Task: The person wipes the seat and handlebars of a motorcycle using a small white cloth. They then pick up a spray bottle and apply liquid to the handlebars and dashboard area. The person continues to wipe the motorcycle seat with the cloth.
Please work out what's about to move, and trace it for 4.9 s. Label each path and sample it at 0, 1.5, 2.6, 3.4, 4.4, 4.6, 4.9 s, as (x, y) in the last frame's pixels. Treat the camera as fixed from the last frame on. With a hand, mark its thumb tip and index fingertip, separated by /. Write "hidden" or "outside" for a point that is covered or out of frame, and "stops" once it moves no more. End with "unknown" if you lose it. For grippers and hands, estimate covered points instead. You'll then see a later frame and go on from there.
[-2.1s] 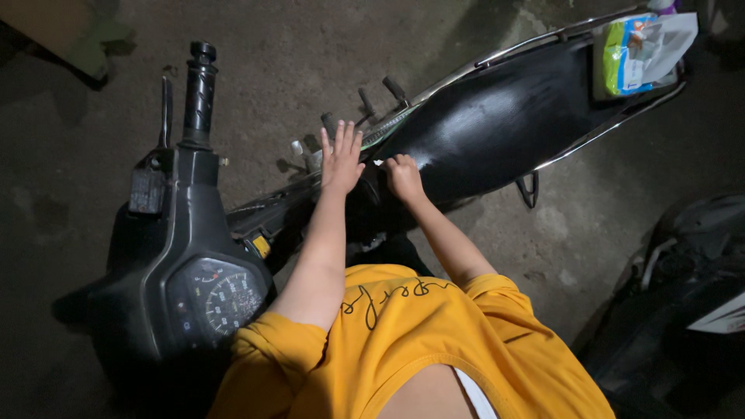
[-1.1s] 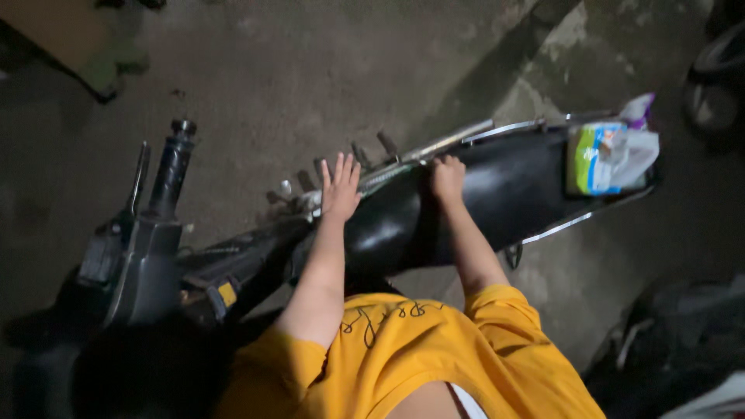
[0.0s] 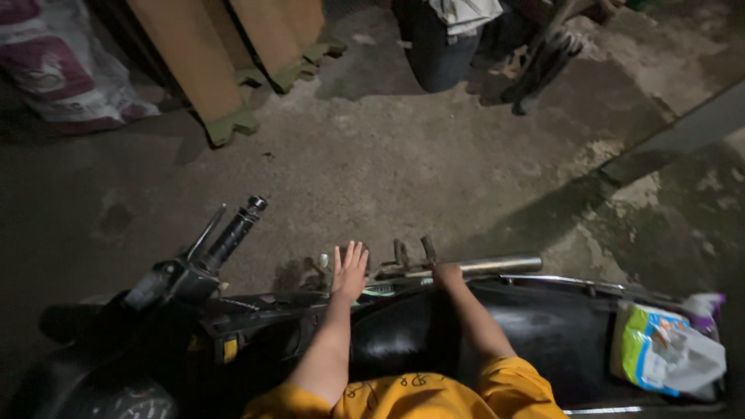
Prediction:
left hand: (366, 280)/(365, 251) (360, 301)/(357, 271) (360, 304)/(360, 271) (362, 311)/(360, 279) (354, 310)/(351, 281) (353, 311)/(349, 282) (347, 311)/(344, 281)
right hand: (431, 270)/(431, 268) (437, 281)/(439, 280) (428, 288)/(430, 287) (448, 296)/(452, 290) (419, 292)/(423, 290) (414, 296)/(418, 296) (412, 298)/(413, 297)

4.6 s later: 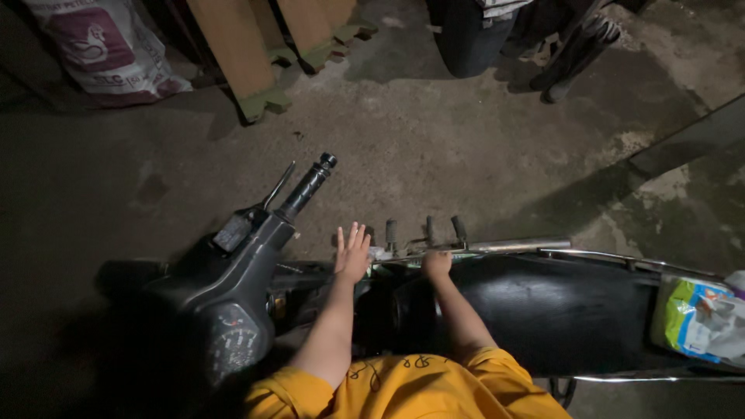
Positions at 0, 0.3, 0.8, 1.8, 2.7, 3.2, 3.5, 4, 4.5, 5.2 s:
small white cloth: hidden hidden hidden hidden hidden hidden hidden (395, 257) (428, 260) (428, 271)
left hand: (370, 260)/(368, 234) (364, 260)/(363, 233) (359, 262)/(361, 234) (347, 260)/(350, 233) (351, 249)/(355, 219) (353, 256)/(356, 226) (352, 265)/(356, 234) (358, 269)/(361, 239) (371, 273)/(377, 243) (364, 276)/(373, 247)
right hand: (426, 258)/(429, 259) (423, 258)/(425, 258) (415, 254)/(418, 253) (391, 250)/(394, 251) (380, 266)/(387, 260) (396, 258)/(398, 258) (425, 255)/(425, 253) (404, 266)/(403, 262) (438, 267)/(437, 262) (431, 283)/(433, 279)

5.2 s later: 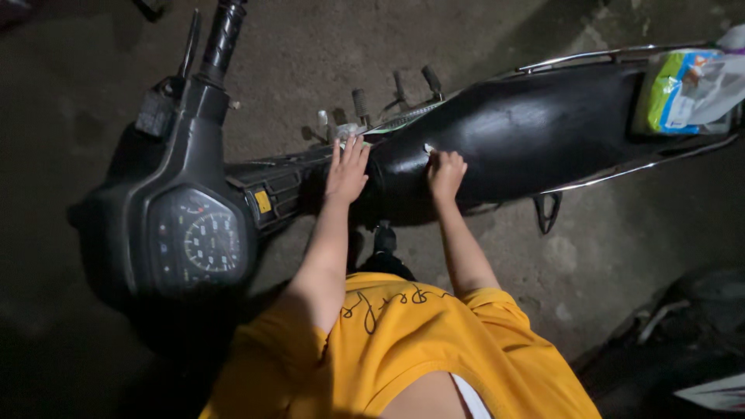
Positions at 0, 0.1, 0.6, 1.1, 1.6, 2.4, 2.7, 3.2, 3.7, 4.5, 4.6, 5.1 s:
small white cloth: (428, 149) (421, 151) (376, 175) (432, 164) (437, 168) (411, 171) (433, 165) (469, 176) (467, 172) (398, 172) (396, 172) (444, 159)
left hand: (366, 177)/(366, 145) (364, 178)/(365, 145) (355, 182)/(358, 148) (355, 183)/(358, 150) (359, 181)/(362, 148) (367, 176)/(373, 142) (369, 174)/(374, 140) (375, 172)/(382, 139) (365, 179)/(373, 146) (383, 177)/(393, 145) (385, 176)/(394, 144) (374, 172)/(380, 139)
right hand: (434, 160)/(435, 155) (428, 165)/(429, 159) (382, 184)/(381, 178) (439, 174)/(441, 169) (436, 178)/(440, 173) (412, 173)/(410, 169) (433, 172)/(432, 170) (466, 173)/(465, 171) (470, 174)/(472, 172) (402, 178)/(405, 178) (403, 177)/(407, 179) (452, 168)/(452, 165)

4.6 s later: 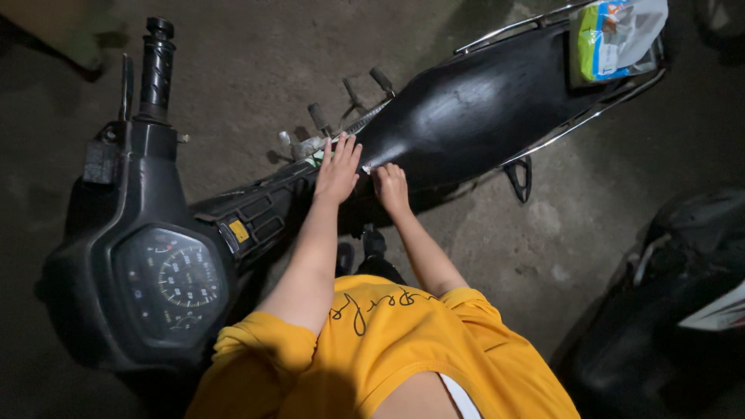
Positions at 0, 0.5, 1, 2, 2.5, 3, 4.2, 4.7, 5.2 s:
small white cloth: (367, 170) (411, 147) (445, 132) (343, 188) (400, 144) (417, 138) (362, 150) (381, 139) (401, 126)
left hand: (357, 176)/(358, 143) (344, 175)/(342, 142) (335, 178)/(329, 145) (329, 176)/(325, 142) (336, 179)/(332, 146) (342, 176)/(339, 143) (343, 158)/(339, 123) (345, 153)/(340, 120) (350, 159)/(340, 127)
right hand: (374, 174)/(378, 175) (421, 155)/(421, 151) (448, 137)/(451, 134) (351, 189)/(352, 187) (400, 148)/(397, 152) (415, 143)/(414, 137) (374, 155)/(371, 153) (393, 144)/(393, 142) (410, 129)/(407, 123)

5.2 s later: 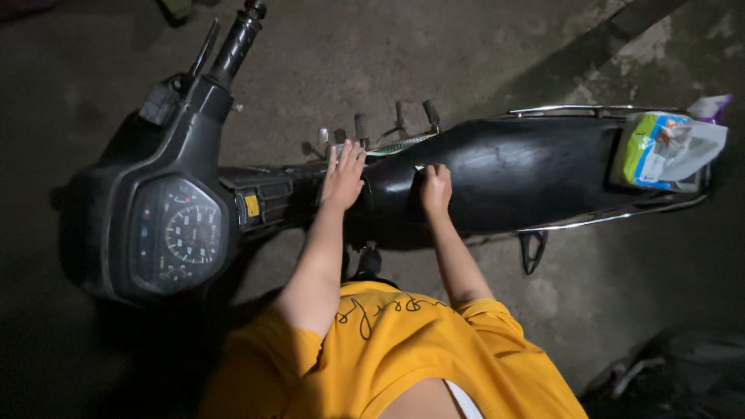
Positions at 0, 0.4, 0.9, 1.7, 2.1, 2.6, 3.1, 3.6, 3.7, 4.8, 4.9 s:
small white cloth: (419, 169) (415, 165) hidden hidden hidden (379, 198) (400, 186) (431, 192) (429, 193) (470, 227) (474, 222)
left hand: (361, 182)/(363, 150) (357, 191)/(353, 160) (342, 198)/(340, 167) (326, 211)/(324, 179) (324, 210)/(321, 180) (327, 209)/(325, 177) (331, 210)/(331, 179) (325, 211)/(328, 181) (325, 211)/(328, 181) (379, 226)/(393, 200) (381, 227)/(395, 201)
right hand: (427, 174)/(426, 168) (426, 171)/(422, 163) (398, 179)/(392, 173) (366, 187)/(368, 186) (368, 210)/(371, 206) (383, 204)/(382, 200) (399, 193)/(400, 184) (432, 200)/(436, 193) (427, 204)/(431, 195) (471, 230)/(473, 228) (471, 227)/(475, 225)

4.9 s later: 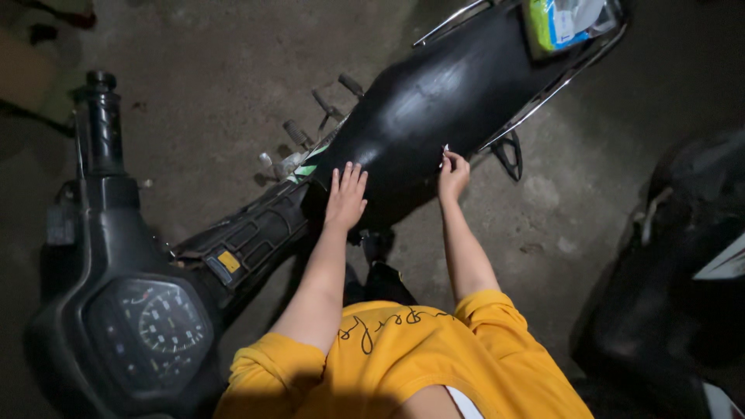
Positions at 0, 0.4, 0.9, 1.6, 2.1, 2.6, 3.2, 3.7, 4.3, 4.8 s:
small white cloth: (446, 150) (409, 156) (369, 169) (428, 175) (384, 195) (420, 173) (373, 184) (376, 185) (432, 184) (383, 201)
left hand: (365, 201)/(363, 171) (344, 198)/(337, 169) (338, 201)/(333, 171) (337, 206)/(334, 176) (338, 205)/(335, 175) (347, 214)/(347, 185) (327, 218)/(324, 189) (332, 216)/(330, 187) (342, 223)/(340, 194) (339, 220)/(336, 192)
right hand: (446, 156)/(448, 152) (413, 165)/(411, 159) (377, 179)/(374, 173) (426, 171)/(431, 169) (384, 189)/(384, 188) (418, 173)/(421, 170) (379, 195)/(376, 186) (375, 191)/(376, 187) (430, 181)/(433, 178) (388, 193)/(385, 194)

